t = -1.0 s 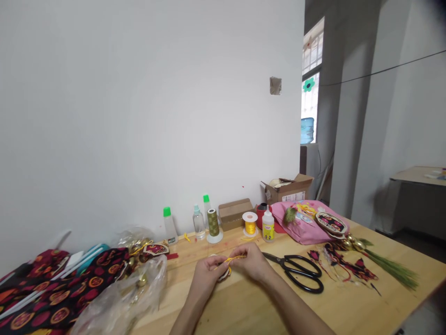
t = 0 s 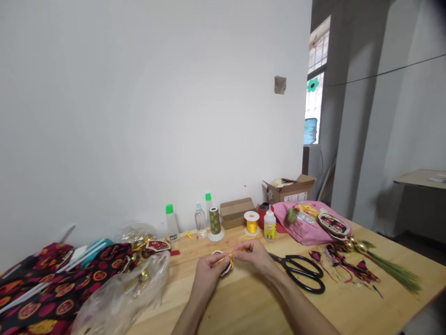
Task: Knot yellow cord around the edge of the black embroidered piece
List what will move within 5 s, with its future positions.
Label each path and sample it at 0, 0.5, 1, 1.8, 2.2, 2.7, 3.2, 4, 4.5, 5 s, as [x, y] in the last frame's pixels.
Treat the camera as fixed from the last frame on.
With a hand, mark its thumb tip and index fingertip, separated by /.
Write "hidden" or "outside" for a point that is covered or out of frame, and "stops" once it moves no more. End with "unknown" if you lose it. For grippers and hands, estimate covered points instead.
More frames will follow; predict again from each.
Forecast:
black embroidered piece with white border: [224, 265] [223, 270] [220, 269] [219, 269] [218, 271] [223, 271] [226, 271] [226, 272] [225, 274] [228, 275]
left hand: [232, 258]/[234, 256] [229, 254]/[232, 255] [228, 258]/[232, 266] [228, 258]/[233, 263] [225, 258]/[229, 264] [230, 257]/[233, 257] [227, 253]/[230, 250] [227, 256]/[228, 260] [230, 257]/[231, 260] [233, 260]/[236, 263]
right hand: [233, 254]/[231, 254] [231, 255]/[228, 256] [233, 256]/[231, 257] [237, 256]/[234, 259] [230, 262]/[228, 265] [236, 251]/[234, 251] [229, 258]/[225, 254] [232, 259]/[229, 258] stops

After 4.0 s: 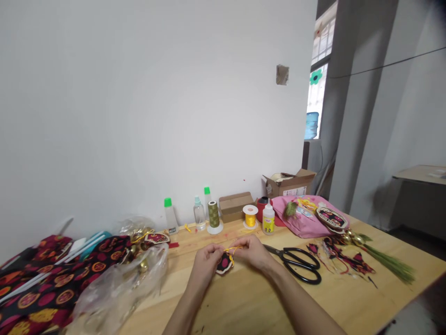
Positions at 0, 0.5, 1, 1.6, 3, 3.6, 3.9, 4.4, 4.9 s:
left hand: [225, 249]/[226, 252] [228, 249]/[229, 252] [231, 253]/[234, 255] [230, 252]/[233, 259] [233, 254]/[232, 253] [233, 254]/[232, 255] [232, 248]/[233, 256] stops
right hand: [230, 251]/[227, 250] [229, 249]/[228, 252] [230, 246]/[230, 250] [231, 245]/[229, 249] [231, 244]/[230, 249] [232, 244]/[230, 248] [231, 242]/[229, 245] [232, 242]/[235, 251] [239, 246]/[232, 246]

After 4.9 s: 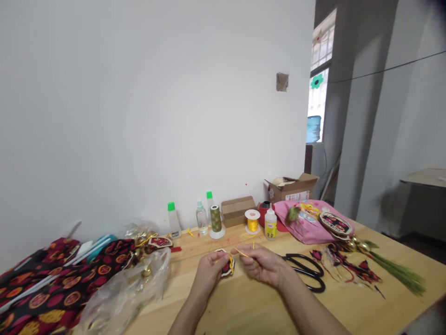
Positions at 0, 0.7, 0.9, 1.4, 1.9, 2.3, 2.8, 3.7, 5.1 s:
left hand: [233, 254]/[234, 260] [232, 252]/[234, 256] [229, 251]/[229, 264] [230, 252]/[229, 265] [230, 254]/[233, 258] [228, 253]/[229, 252] [229, 253]/[228, 249] [232, 256]/[228, 249] [234, 259]/[234, 257]
right hand: [241, 251]/[234, 251] [233, 249]/[229, 249] [228, 255]/[223, 253] [229, 257]/[226, 256] [231, 255]/[227, 255] [231, 255]/[227, 256] [230, 254]/[227, 254] [241, 246]/[242, 249] [233, 253]/[234, 263]

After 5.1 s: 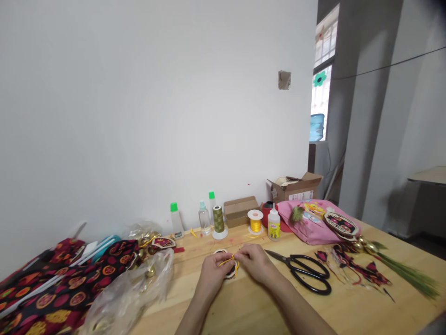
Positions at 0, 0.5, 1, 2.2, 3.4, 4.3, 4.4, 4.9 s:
right hand: [236, 254]/[238, 264] [238, 251]/[240, 259] [240, 245]/[241, 252] [237, 243]/[242, 250] [240, 238]/[243, 246] [239, 239]/[241, 245] [239, 239]/[240, 246] [234, 251]/[234, 259]

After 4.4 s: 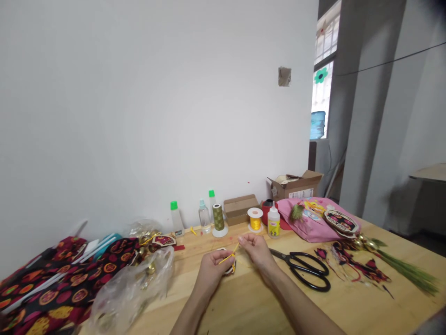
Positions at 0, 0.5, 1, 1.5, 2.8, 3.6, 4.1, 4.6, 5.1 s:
right hand: [238, 237]/[239, 244] [233, 250]/[233, 257] [232, 247]/[236, 257] [233, 244]/[239, 254] [233, 242]/[238, 251] [234, 242]/[237, 252] [233, 246]/[236, 255] [235, 242]/[241, 251] [235, 244]/[240, 253]

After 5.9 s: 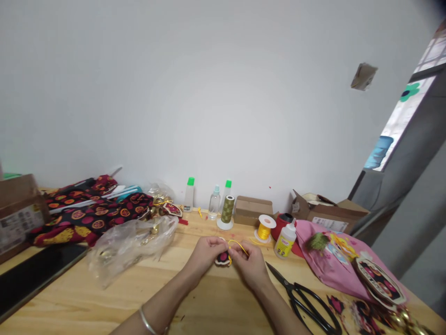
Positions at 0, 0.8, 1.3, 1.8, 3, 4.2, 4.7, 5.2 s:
right hand: [231, 248]/[232, 257] [234, 249]/[232, 253] [243, 243]/[233, 238] [227, 253]/[223, 241] [235, 251]/[229, 246] [235, 250]/[230, 249] [235, 250]/[229, 247] [232, 249]/[226, 245]

